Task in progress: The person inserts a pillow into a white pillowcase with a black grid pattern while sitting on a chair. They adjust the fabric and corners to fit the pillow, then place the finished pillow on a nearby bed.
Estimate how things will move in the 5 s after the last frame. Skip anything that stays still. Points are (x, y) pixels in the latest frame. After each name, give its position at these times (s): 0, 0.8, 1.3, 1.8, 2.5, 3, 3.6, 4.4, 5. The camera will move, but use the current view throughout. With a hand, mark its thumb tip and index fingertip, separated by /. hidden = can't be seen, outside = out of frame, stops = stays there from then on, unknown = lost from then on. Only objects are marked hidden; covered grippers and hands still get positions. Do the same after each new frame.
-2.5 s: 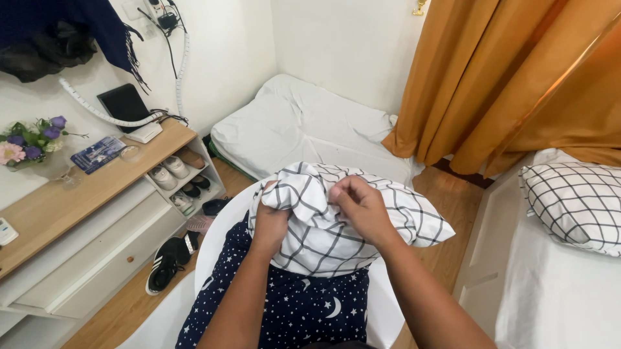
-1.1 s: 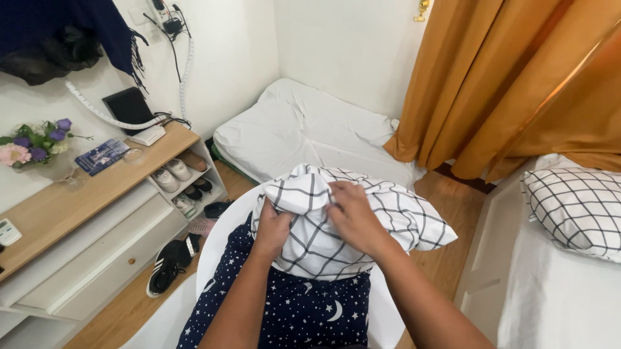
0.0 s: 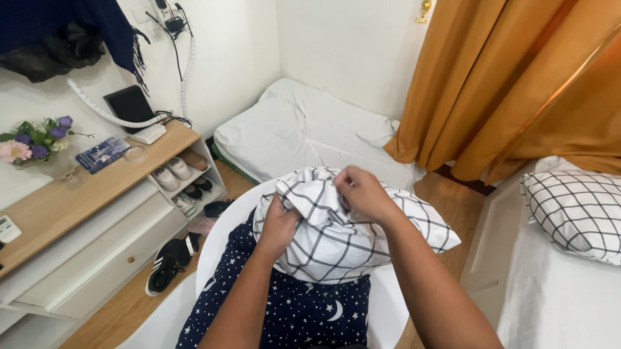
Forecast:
left hand: (303, 202)/(299, 181) (301, 202)/(292, 180) (301, 199)/(293, 181) (279, 190)/(294, 183) (270, 194)/(266, 195) (283, 207)/(274, 180) (313, 210)/(310, 187) (303, 220)/(311, 195) (302, 207)/(312, 180)
right hand: (337, 184)/(336, 187) (334, 194)/(339, 194) (328, 210)/(335, 193) (338, 198)/(339, 191) (344, 203)/(358, 202) (341, 190)/(339, 186) (347, 190)/(344, 188) (367, 167)/(370, 168) (321, 213)/(323, 191)

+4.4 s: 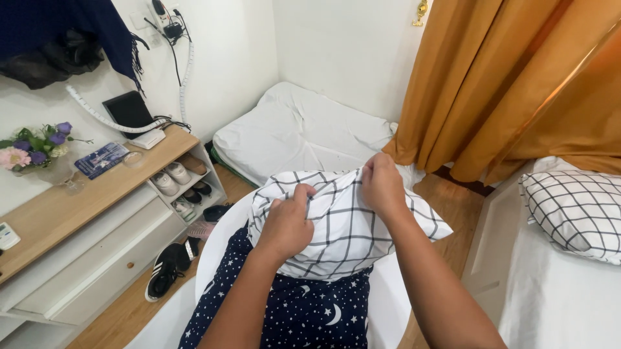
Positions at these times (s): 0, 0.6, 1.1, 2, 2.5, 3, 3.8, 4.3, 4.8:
white pillowcase with black grid: (338, 225) (336, 226) (333, 221) (317, 211) (310, 211) (303, 210) (287, 210) (283, 214) (281, 218)
left hand: (301, 222)/(309, 197) (300, 209)/(310, 182) (321, 229)/(344, 194) (298, 178)/(299, 169) (275, 174)/(282, 170) (260, 187)/(264, 182) (301, 186)/(293, 174) (277, 179)/(281, 171) (283, 186)/(287, 174)
right hand: (365, 169)/(368, 169) (320, 215)/(321, 193) (320, 218)/(321, 209) (326, 221)/(331, 219) (318, 227)/(326, 224) (346, 200)/(375, 184) (345, 213)/(353, 212) (360, 201)/(359, 197) (348, 199)/(342, 201)

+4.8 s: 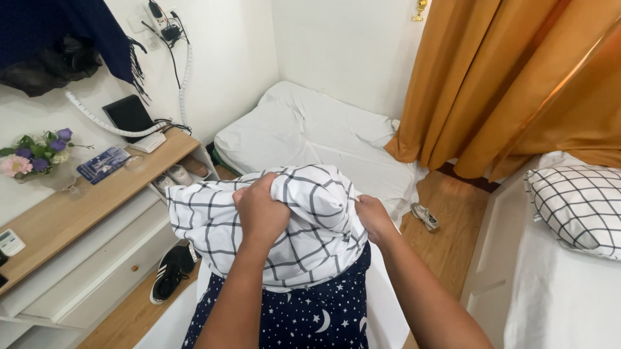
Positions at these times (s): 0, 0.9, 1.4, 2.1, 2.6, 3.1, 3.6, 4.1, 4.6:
white pillowcase with black grid: (281, 225) (293, 207) (325, 180) (324, 180) (330, 190) (321, 195) (318, 198) stops
navy moon-and-star pillow: (289, 303) (289, 293) (292, 274) (292, 279) (294, 283) (292, 292) (293, 293) (293, 293) (292, 298)
left hand: (282, 194)/(285, 181) (297, 170)/(284, 153) (313, 245)/(316, 214) (314, 251)/(307, 226) (287, 220)/(284, 212) (302, 255)/(297, 259) (294, 237)/(291, 243) (281, 216)/(277, 227) (283, 242)/(284, 253)
right hand: (350, 203)/(343, 205) (358, 227)/(362, 213) (359, 228)/(360, 228) (336, 234)/(330, 228) (312, 258)/(316, 248) (308, 254)/(315, 243) (319, 235)/(324, 224) (326, 240)/(328, 228) (318, 240)/(313, 216)

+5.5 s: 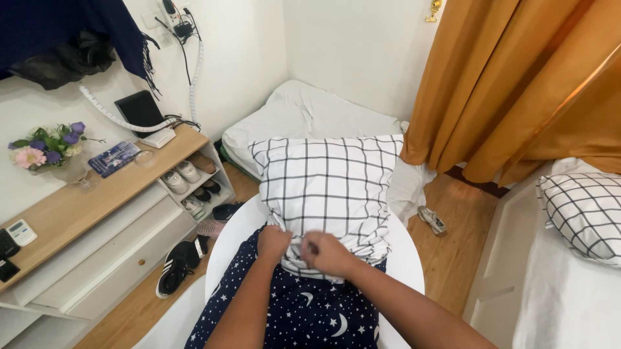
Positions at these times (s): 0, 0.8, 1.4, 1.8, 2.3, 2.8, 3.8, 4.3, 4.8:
white pillowcase with black grid: (327, 199) (340, 204) (349, 218) (349, 218) (342, 210) (327, 214) (332, 192) stops
left hand: (288, 233)/(283, 239) (320, 273)/(314, 265) (299, 221)/(289, 215) (295, 205)/(287, 209) (270, 207)/(263, 210) (237, 263)/(231, 262) (325, 267)/(308, 221) (307, 240)/(305, 232) (315, 257)/(303, 251)
right hand: (303, 256)/(304, 252) (284, 209)/(295, 166) (317, 199)/(331, 184) (344, 172)/(341, 176) (381, 160)/(376, 160) (378, 164)/(374, 166) (348, 227)/(349, 213) (344, 251)/(342, 231) (378, 233)/(384, 227)

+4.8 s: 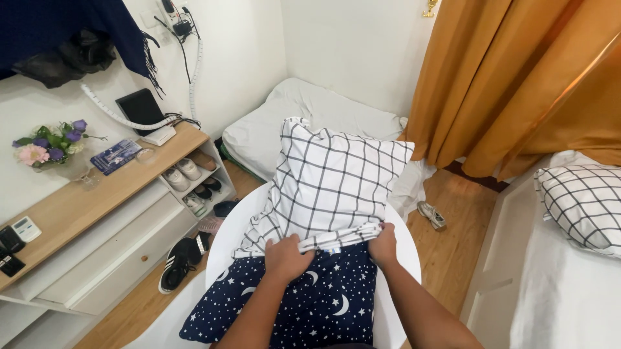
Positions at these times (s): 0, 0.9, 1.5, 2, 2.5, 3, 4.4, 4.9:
white pillowcase with black grid: (330, 189) (317, 177) (317, 181) (328, 185) (324, 188) (325, 186) (330, 201) (334, 203)
navy moon-and-star pillow: (306, 281) (294, 267) (283, 274) (310, 275) (312, 281) (307, 277) (314, 303) (317, 310)
left hand: (311, 253)/(299, 247) (293, 217)/(282, 214) (287, 214)/(276, 212) (332, 223)/(322, 212) (311, 225)/(313, 217) (269, 231)/(276, 221) (293, 269)/(287, 243) (290, 283)/(292, 255)
right hand: (374, 229)/(380, 224) (350, 221)/(352, 207) (334, 242)/(324, 230) (355, 239)/(354, 218) (331, 239)/(328, 221) (338, 237)/(332, 224) (356, 269)/(356, 226) (346, 280)/(348, 235)

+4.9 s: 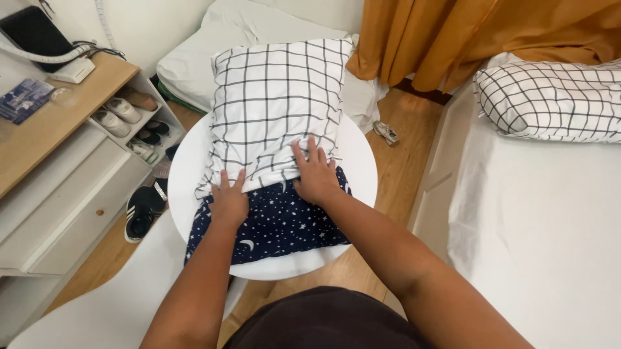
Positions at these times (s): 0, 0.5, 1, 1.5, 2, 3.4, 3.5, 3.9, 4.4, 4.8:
white pillowcase with black grid: (277, 111) (263, 113) (257, 124) (262, 124) (269, 122) (255, 111) (258, 110) (255, 112) stops
navy moon-and-star pillow: (272, 215) (255, 212) (249, 229) (263, 222) (270, 218) (281, 198) (281, 197) (289, 197) (268, 199) (261, 205)
left hand: (244, 196)/(243, 171) (229, 180)/(234, 166) (263, 205)/(261, 204) (231, 205)/(231, 190) (209, 197)/(208, 192) (204, 182)/(191, 175) (212, 186)/(205, 179) (258, 191)/(237, 172) (204, 175)/(201, 170) (197, 183)/(191, 183)
right hand: (295, 183)/(293, 141) (292, 183)/(298, 154) (292, 196)/(291, 171) (317, 177)/(318, 169) (326, 175)/(329, 178) (260, 166)/(259, 146) (259, 160)/(260, 141) (272, 151)/(281, 133) (278, 169)/(278, 156) (283, 171)/(289, 149)

